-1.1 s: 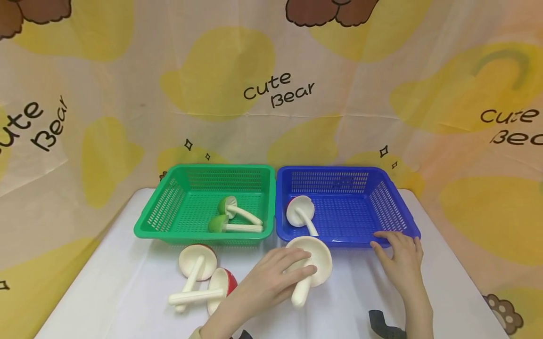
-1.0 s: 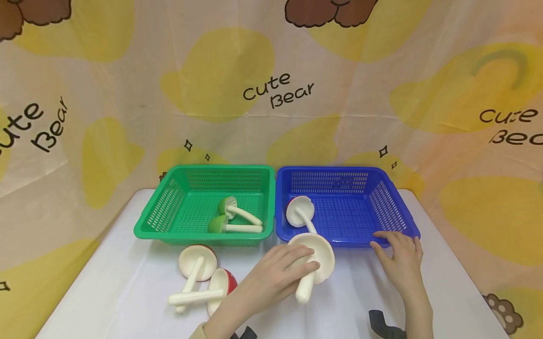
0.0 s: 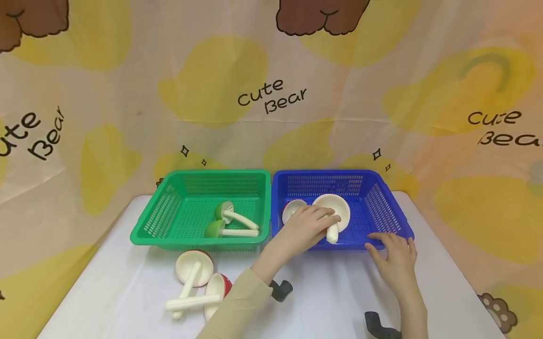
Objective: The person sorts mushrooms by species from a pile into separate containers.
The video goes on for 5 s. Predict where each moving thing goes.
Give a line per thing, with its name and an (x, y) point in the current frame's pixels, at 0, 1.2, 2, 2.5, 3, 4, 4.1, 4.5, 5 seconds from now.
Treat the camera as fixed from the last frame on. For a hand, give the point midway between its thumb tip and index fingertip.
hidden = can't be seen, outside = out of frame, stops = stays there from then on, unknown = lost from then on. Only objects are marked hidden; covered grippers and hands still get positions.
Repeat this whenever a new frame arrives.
red-capped toy mushroom with white stem: (332, 218) (330, 213) (321, 211) stops
red-capped toy mushroom with white stem: (210, 299) (210, 299) (210, 299) (210, 299) (210, 299) (210, 299) (210, 299) (222, 293) (246, 283)
left hand: (333, 226) (330, 225) (323, 224) (315, 239) (299, 264) (226, 309) (222, 307) (224, 299) (252, 290)

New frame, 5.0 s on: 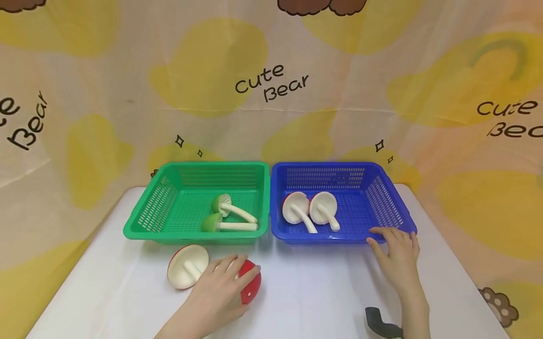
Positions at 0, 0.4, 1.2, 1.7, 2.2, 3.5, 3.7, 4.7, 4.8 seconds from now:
red-capped toy mushroom with white stem: (243, 283) (265, 272) (305, 247) (327, 224) (346, 206) (353, 202) (354, 202) (360, 200) (360, 200)
left hand: (250, 288) (274, 277) (315, 247) (337, 221) (353, 196) (353, 192) (354, 195) (352, 205) (350, 208)

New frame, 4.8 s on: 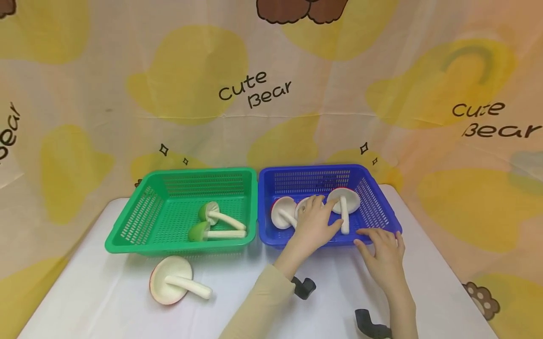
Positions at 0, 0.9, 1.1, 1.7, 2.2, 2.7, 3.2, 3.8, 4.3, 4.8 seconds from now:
left hand: (337, 211) (296, 234) (285, 237) (243, 243) (210, 261) (176, 273) (172, 281) (176, 279) (182, 283) (185, 284)

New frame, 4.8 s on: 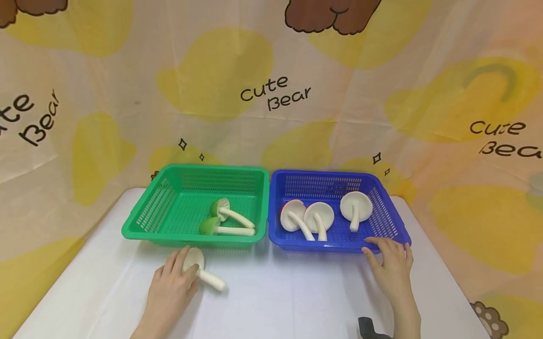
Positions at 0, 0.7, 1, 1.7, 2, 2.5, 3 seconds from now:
red-capped toy mushroom with white stem: (195, 269) (231, 270) (251, 267) (302, 243) (317, 231) (341, 222) (349, 219)
left hand: (193, 275) (227, 272) (246, 268) (294, 243) (310, 230) (335, 223) (345, 224)

